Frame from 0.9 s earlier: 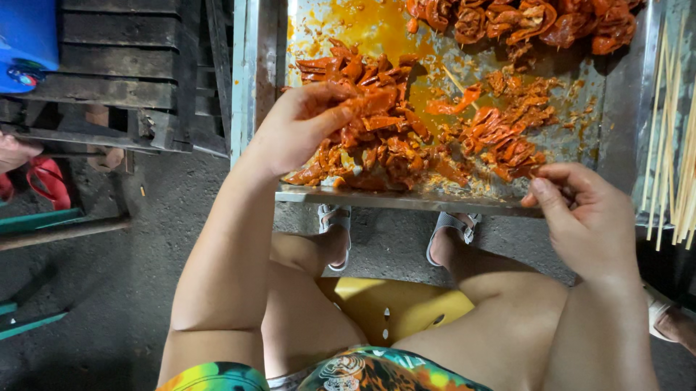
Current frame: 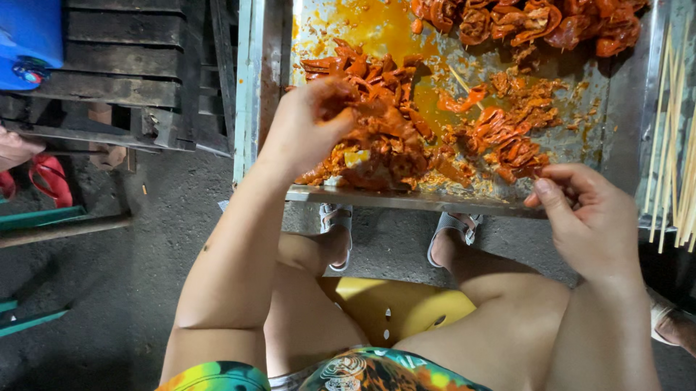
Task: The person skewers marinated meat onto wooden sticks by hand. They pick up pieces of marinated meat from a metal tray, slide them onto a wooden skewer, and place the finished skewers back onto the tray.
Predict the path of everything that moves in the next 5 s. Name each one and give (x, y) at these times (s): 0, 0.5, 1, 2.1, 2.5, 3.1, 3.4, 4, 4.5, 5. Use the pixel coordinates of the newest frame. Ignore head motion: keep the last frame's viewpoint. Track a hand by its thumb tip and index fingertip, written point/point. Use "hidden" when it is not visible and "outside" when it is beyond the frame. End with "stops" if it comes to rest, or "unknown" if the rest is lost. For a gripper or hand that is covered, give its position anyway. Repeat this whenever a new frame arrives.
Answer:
wooden skewer partly threaded with meat: (502, 139) (502, 141) (504, 143) (483, 142) (464, 150) (464, 151) (465, 152) (484, 144) stops
orange marinated meat piece: (370, 110) (374, 98) (356, 110) (383, 97) (386, 100) (395, 101) (401, 102) (446, 105) stops
orange marinated meat strip: hidden hidden hidden hidden hidden hidden hidden (348, 138) (343, 141) (360, 126)
left hand: (354, 116)/(355, 102) (356, 106)/(362, 91) (358, 119)/(359, 99) (380, 101)/(383, 88) (383, 94)/(382, 81) (393, 103)/(395, 94) (397, 101)/(403, 94) (335, 138)/(327, 134) (315, 159)/(317, 159) (339, 128)/(340, 105)
right hand: (540, 185)/(540, 176) (537, 185)/(537, 177) (540, 187)/(539, 177) (527, 184)/(523, 175) (511, 193)/(506, 185) (510, 194)/(505, 184) (511, 194)/(507, 183) (525, 187)/(522, 174) stops

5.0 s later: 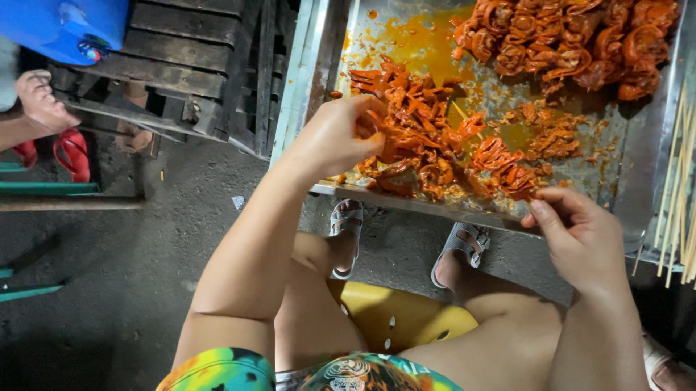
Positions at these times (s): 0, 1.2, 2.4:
orange marinated meat strip: (391, 137) (388, 140) (415, 141)
left hand: (373, 136)/(375, 116) (360, 151)/(360, 145) (399, 150)/(397, 136)

